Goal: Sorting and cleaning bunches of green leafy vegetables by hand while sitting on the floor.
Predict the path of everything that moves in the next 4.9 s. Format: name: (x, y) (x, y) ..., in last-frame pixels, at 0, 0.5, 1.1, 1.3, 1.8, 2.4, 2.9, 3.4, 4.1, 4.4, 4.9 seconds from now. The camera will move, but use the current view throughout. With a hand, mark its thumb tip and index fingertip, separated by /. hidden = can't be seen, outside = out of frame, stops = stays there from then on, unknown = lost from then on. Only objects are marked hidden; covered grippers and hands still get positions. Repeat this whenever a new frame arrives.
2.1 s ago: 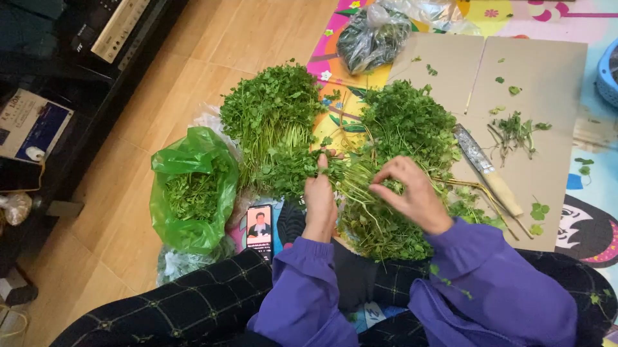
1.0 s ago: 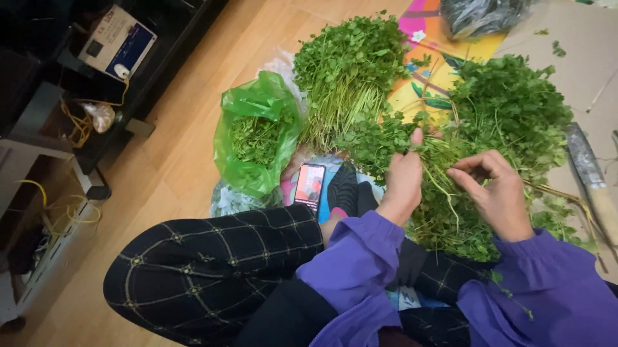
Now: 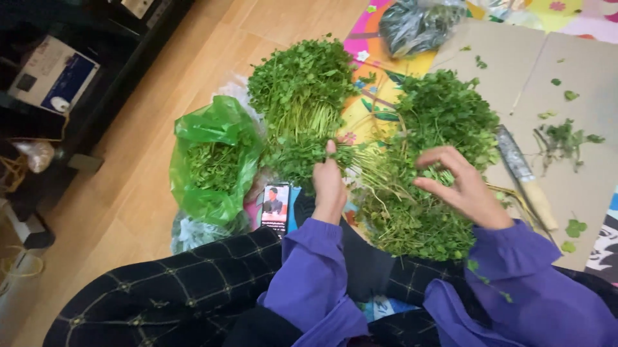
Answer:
bunch of leafy green herbs: (326, 160) (371, 164) (373, 159) (372, 158) (376, 160) (381, 157) (381, 161) (358, 162) (344, 160) (318, 156) (358, 159)
left hand: (332, 143)/(334, 159) (384, 150)/(382, 168) (388, 158)/(385, 168) (381, 159)/(381, 166) (388, 156)/(387, 170) (384, 150)/(401, 159) (405, 167)/(417, 170) (369, 145)/(386, 153) (350, 137)/(357, 145) (315, 131)/(321, 145) (357, 136)/(363, 138)
right hand: (416, 182)/(417, 164) (403, 193)/(413, 137) (396, 192)/(398, 160) (397, 193)/(400, 161) (399, 190)/(402, 169) (400, 176)/(394, 173) (396, 187)/(390, 186) (404, 181)/(404, 171) (402, 198)/(403, 192) (409, 203)/(410, 198) (401, 168)/(391, 161)

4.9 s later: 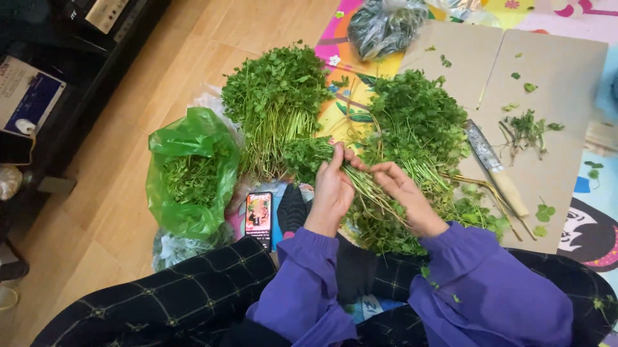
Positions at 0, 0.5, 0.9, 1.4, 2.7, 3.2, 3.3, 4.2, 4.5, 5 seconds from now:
bunch of leafy green herbs: (335, 167) (326, 168) (299, 169) (332, 168) (322, 169) (312, 168) (306, 168) (331, 164) (337, 163) (330, 163)
left hand: (333, 144)/(339, 146) (325, 143)/(328, 155) (301, 141)/(310, 152) (345, 153)/(352, 162) (325, 148)/(330, 155) (306, 147)/(314, 146) (298, 144)/(307, 153) (348, 155)/(363, 166) (361, 185)/(373, 164) (332, 151)/(344, 157)
right hand: (376, 173)/(367, 167) (384, 186)/(385, 189) (399, 192)/(396, 196) (371, 186)/(371, 172) (365, 201)/(369, 214) (385, 198)/(382, 214) (399, 200)/(397, 217) (383, 192)/(380, 182) (393, 194)/(392, 178) (414, 191)/(412, 182)

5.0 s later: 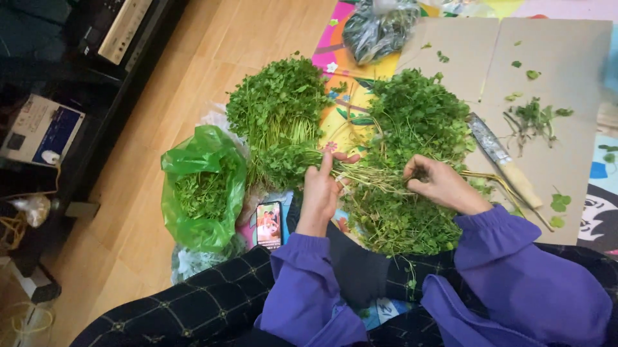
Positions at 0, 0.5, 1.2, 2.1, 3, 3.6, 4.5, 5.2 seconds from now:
bunch of leafy green herbs: (323, 169) (326, 172) (329, 170) (304, 175) (311, 166) (326, 172) (309, 172) (331, 171)
left hand: (324, 157)/(337, 161) (343, 152)/(356, 163) (337, 158)/(352, 161) (310, 158)/(316, 167) (314, 150)/(317, 162) (339, 156)/(352, 166) (317, 154)/(336, 161) (340, 154)/(355, 164)
right hand: (411, 188)/(408, 178) (380, 188)/(378, 171) (387, 183)/(389, 169) (421, 187)/(419, 182) (394, 192)/(396, 211) (375, 195)/(367, 189) (400, 210)/(402, 214) (392, 189)/(385, 192)

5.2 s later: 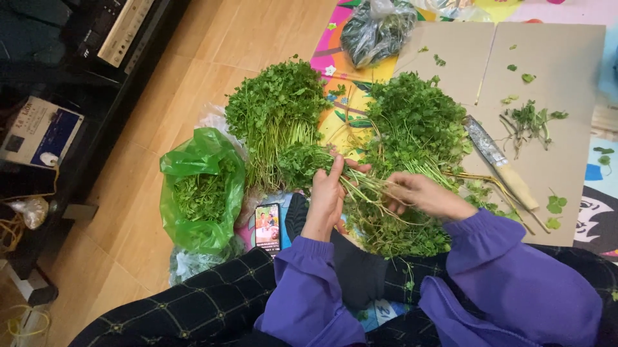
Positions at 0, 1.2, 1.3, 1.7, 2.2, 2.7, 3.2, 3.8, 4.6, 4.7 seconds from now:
bunch of leafy green herbs: (330, 172) (353, 178) (355, 176) (284, 118) (256, 123) hidden hidden hidden hidden hidden
left hand: (339, 155)/(355, 165) (361, 193)/(365, 160) (368, 181)/(370, 154) (303, 135)/(309, 133) (255, 147)/(237, 139) (251, 144)/(238, 134) (283, 161)/(268, 138) (414, 242)/(414, 209) (403, 256)/(410, 234) (403, 256)/(410, 234)
right hand: (391, 190)/(384, 193) (384, 184)/(383, 180) (384, 184)/(383, 178) (407, 161)/(403, 160) (415, 166)/(412, 161) (423, 174)/(416, 155) (505, 139)/(505, 128) (412, 172)/(441, 159) (423, 173)/(441, 151) (419, 182)/(442, 150)

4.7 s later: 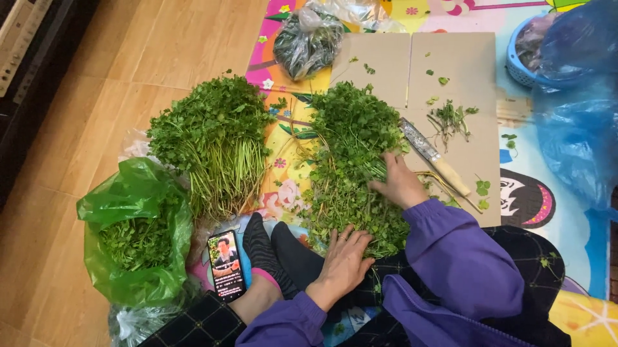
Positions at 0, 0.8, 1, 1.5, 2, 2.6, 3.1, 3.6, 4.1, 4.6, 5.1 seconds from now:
bunch of leafy green herbs: hidden (369, 147) (369, 144) (370, 145) (373, 135) (370, 125) (378, 124) (397, 103) (374, 126) (349, 141) (324, 148)
left hand: (368, 260)/(371, 237) (354, 194)/(347, 183) (364, 186)/(358, 179) (364, 178)/(368, 162) (363, 182)/(359, 172) (373, 193)/(376, 174) (386, 193)/(386, 167) (395, 190)/(388, 161) (398, 132)/(377, 142) (348, 137)/(356, 119) (333, 142)/(345, 145)
right hand: (371, 187)/(386, 155) (385, 164)/(382, 150) (387, 163)/(385, 147) (375, 177)/(386, 153) (388, 163)/(390, 148) (406, 147)/(408, 140) (414, 143)/(406, 136) (438, 135)/(431, 137) (411, 153)/(399, 158) (403, 154)/(401, 128) (364, 177)/(361, 171)

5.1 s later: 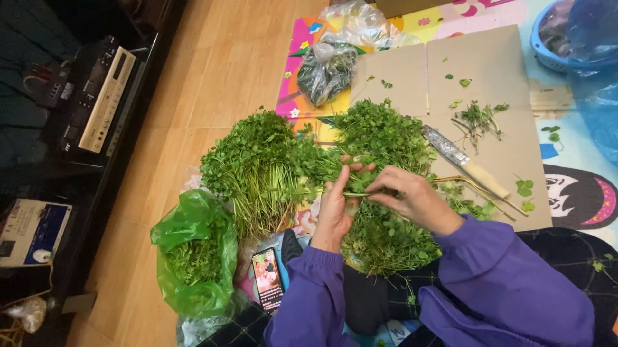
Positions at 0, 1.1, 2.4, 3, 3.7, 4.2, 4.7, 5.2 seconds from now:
bunch of leafy green herbs: (336, 173) (348, 174) (324, 184) (332, 187) (334, 193) (335, 197) (321, 195) (344, 193)
left hand: (343, 167)/(357, 169) (356, 176)/(350, 175) (335, 195)/(339, 174) (336, 209)/(339, 203) (344, 203)/(349, 200) (341, 198)/(345, 192) (329, 193)/(329, 191) (351, 190)/(330, 199)
right hand: (375, 196)/(371, 191) (386, 201)/(372, 180) (375, 212)/(365, 204) (389, 202)/(383, 181) (388, 197)/(376, 188) (392, 180)/(388, 180) (413, 171)/(411, 177) (377, 203)/(372, 199)

